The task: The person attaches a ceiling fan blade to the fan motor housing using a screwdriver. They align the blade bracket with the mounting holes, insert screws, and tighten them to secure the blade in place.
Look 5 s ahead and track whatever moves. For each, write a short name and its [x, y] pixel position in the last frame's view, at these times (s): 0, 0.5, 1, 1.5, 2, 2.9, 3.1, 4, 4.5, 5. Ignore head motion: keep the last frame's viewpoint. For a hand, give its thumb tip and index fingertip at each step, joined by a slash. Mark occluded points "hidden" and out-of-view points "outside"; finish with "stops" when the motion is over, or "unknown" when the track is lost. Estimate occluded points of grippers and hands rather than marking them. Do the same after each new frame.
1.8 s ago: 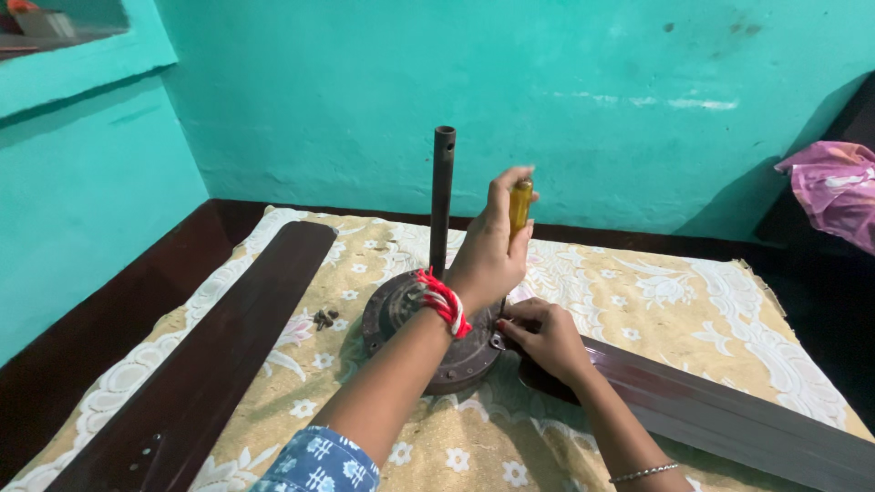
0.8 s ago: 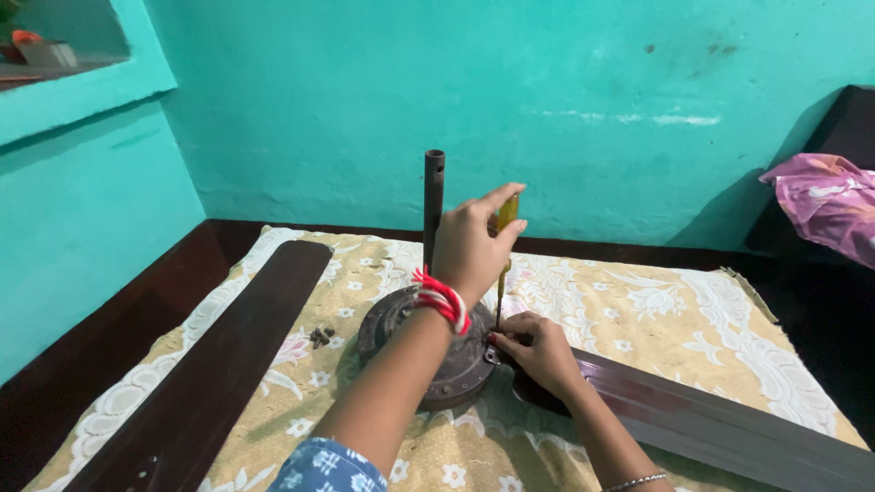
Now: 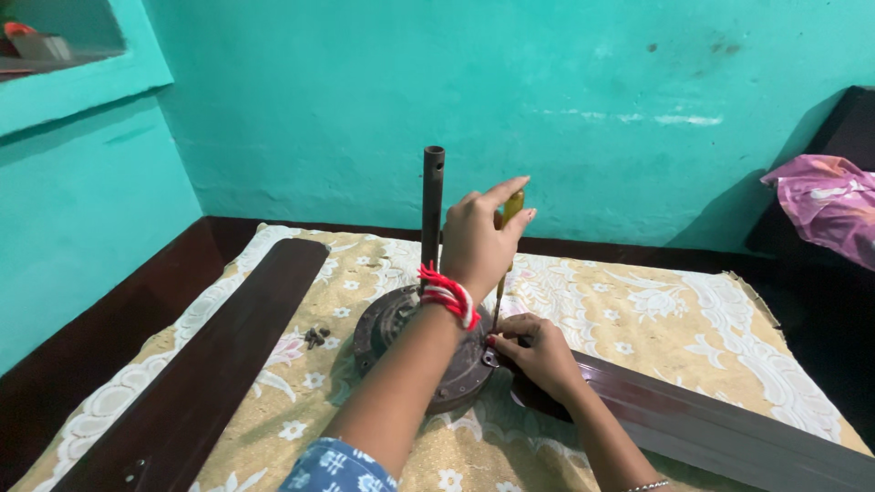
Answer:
left hand: [532, 213]/[523, 177] [534, 215]/[536, 180] [531, 226]/[517, 195] [542, 220]/[531, 185] [529, 208]/[524, 194] [535, 211]/[529, 196] [535, 203]/[538, 178] [536, 218]/[531, 193] [529, 207]/[533, 183] [540, 224]/[537, 201]

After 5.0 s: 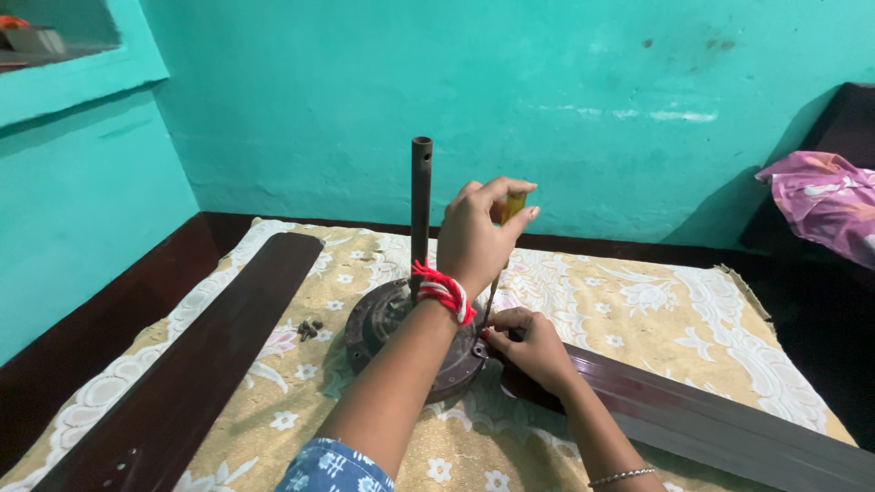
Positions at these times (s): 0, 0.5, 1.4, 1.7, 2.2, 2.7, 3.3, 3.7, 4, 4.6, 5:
left hand: [525, 217]/[523, 194] [528, 205]/[533, 177] [525, 216]/[516, 196] [526, 212]/[519, 189] [535, 210]/[545, 183] [533, 207]/[534, 184] [508, 203]/[503, 174] [511, 208]/[508, 179] [507, 208]/[505, 179] [543, 220]/[533, 197] [549, 217]/[557, 183]

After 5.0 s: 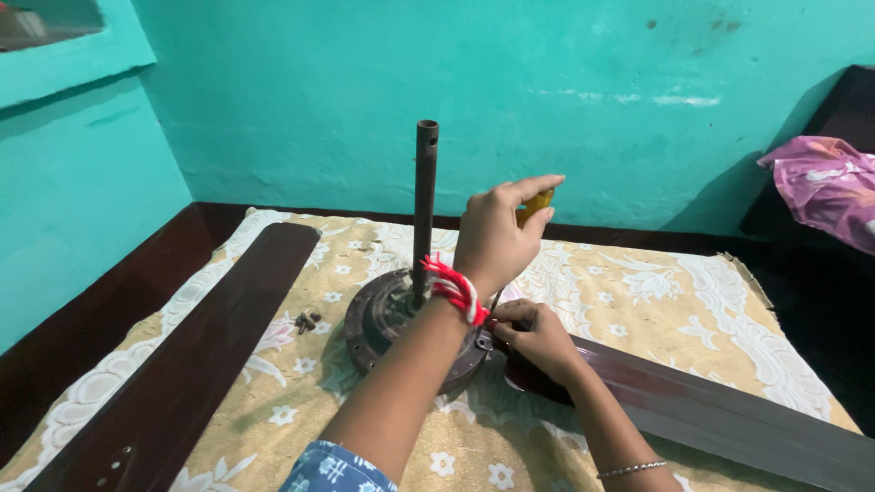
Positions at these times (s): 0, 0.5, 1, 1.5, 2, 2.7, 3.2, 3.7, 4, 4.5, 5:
yellow-handled screwdriver: [522, 239] [508, 252] [506, 252] [509, 253] [514, 257] [512, 258] [518, 251] [524, 252] [513, 252] [526, 252] [507, 254]
left hand: [555, 206]/[564, 171] [538, 212]/[546, 179] [533, 214]/[546, 179] [534, 218]/[548, 184] [548, 217]/[559, 183] [541, 221]/[554, 183] [554, 226]/[559, 181] [555, 227]/[567, 187] [546, 229]/[541, 181] [552, 237]/[567, 189] [534, 225]/[542, 173]

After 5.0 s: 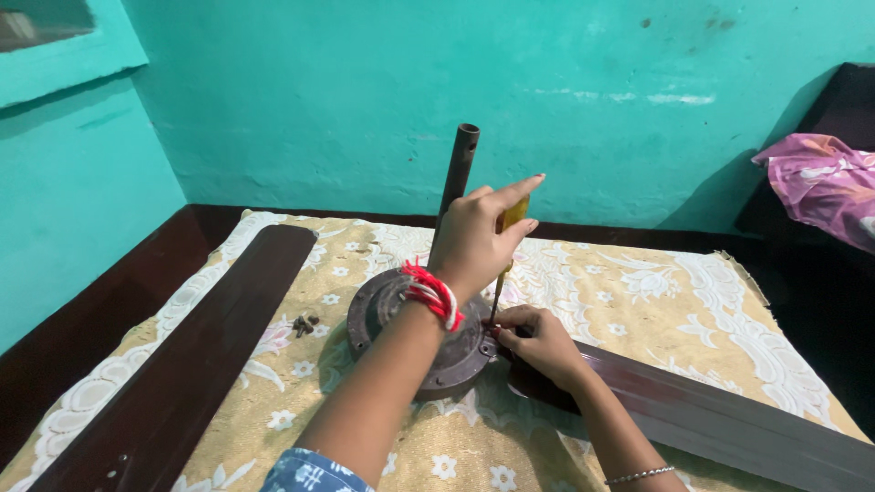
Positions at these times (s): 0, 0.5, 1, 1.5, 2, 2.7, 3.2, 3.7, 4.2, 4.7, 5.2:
yellow-handled screwdriver: [506, 256] [531, 234] [502, 240] [502, 242] [529, 225] [593, 258] [505, 220] [502, 227] [497, 227] [498, 231] [493, 235]
dark brown fan blade: [703, 413] [701, 412] [701, 408] [701, 406] [698, 409] [698, 403] [701, 396] stops
left hand: [533, 227]/[540, 174] [556, 232]/[552, 190] [526, 216]/[515, 169] [525, 225]/[521, 178] [554, 227]/[544, 191] [598, 268]/[614, 233] [528, 214]/[508, 180] [524, 220]/[505, 185] [519, 216]/[500, 182] [521, 221]/[502, 184] [514, 219]/[495, 183]

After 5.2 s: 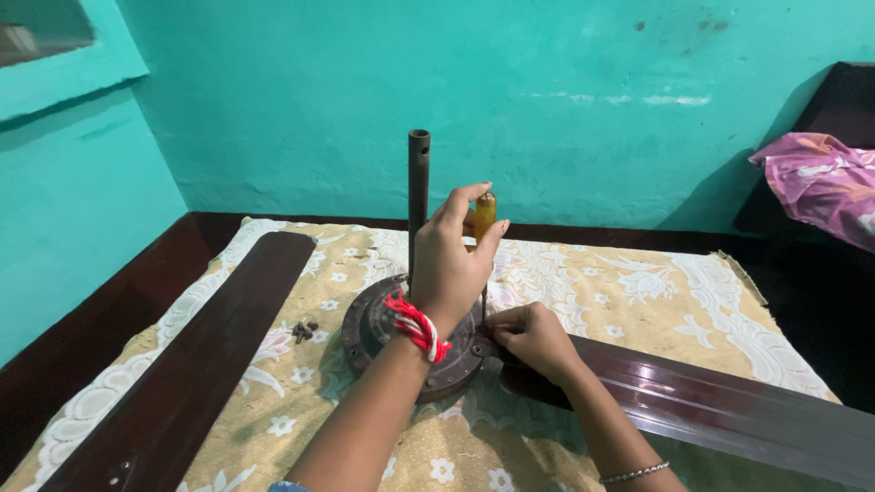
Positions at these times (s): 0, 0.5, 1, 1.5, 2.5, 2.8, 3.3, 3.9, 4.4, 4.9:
yellow-handled screwdriver: [484, 239] [486, 242] [482, 243] [501, 226] [496, 243] [491, 237] [472, 238] [486, 234] [426, 253] [407, 399]
dark brown fan blade: [697, 398] [698, 400] [698, 399] [694, 400] [708, 404] [709, 400] [700, 406] [688, 405] [699, 400] [632, 399]
left hand: [505, 223]/[485, 186] [505, 221]/[484, 185] [501, 223]/[482, 185] [523, 229]/[512, 176] [517, 250]/[504, 189] [511, 231]/[491, 198] [492, 206]/[503, 248] [512, 213]/[503, 262] [451, 228]/[458, 268] [463, 417]/[401, 420]
right hand: [503, 336]/[490, 322] [503, 334]/[489, 323] [503, 334]/[490, 323] [493, 342]/[487, 330] [537, 419]/[507, 334] [519, 420]/[498, 321] [537, 420]/[506, 331] [537, 425]/[503, 332] [523, 414]/[505, 318] [442, 409]/[451, 289]

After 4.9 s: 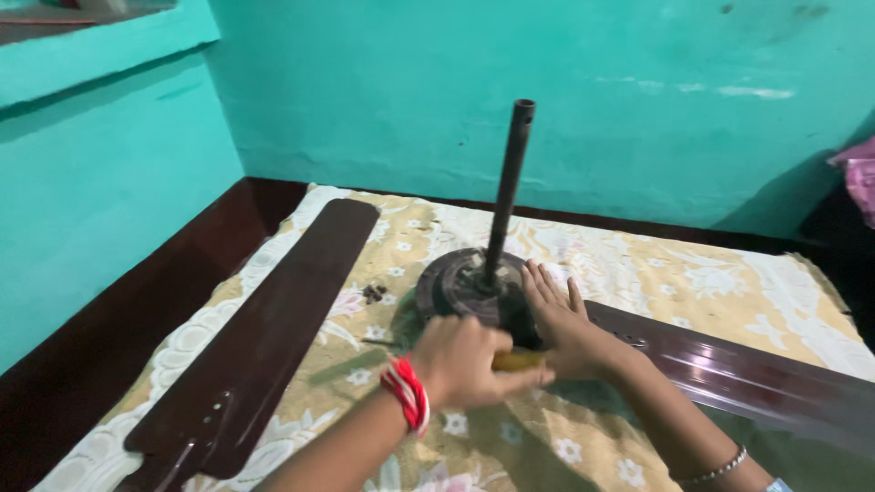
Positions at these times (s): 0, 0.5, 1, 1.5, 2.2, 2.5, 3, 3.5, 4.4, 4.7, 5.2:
yellow-handled screwdriver: [492, 359] [432, 394] [422, 389] stops
fan motor housing with downrod: [479, 299] [480, 301] [493, 296] [492, 303] [490, 308] [490, 309] [490, 306] [485, 304] [496, 301] stops
dark brown fan blade: [725, 376] [723, 381] [751, 394] [768, 419] [758, 421] [762, 415] [757, 387] [692, 372] stops
left hand: [546, 380]/[480, 380] [477, 406]/[438, 373] [516, 373]/[465, 255] [521, 257]/[499, 236] [519, 266]/[494, 242] [518, 262]/[501, 252] [513, 253]/[499, 241] [430, 266]/[387, 229] [344, 290]/[320, 271] [344, 290]/[322, 272] [346, 291]/[327, 273]
right hand: [514, 374]/[527, 264] [507, 378]/[530, 286] [577, 379]/[586, 293] [584, 382]/[576, 293] [609, 385]/[576, 300] [602, 384]/[573, 298] [553, 390]/[558, 280] [478, 330]/[475, 264] [394, 287]/[381, 285] [393, 291]/[384, 290] [394, 286]/[390, 284]

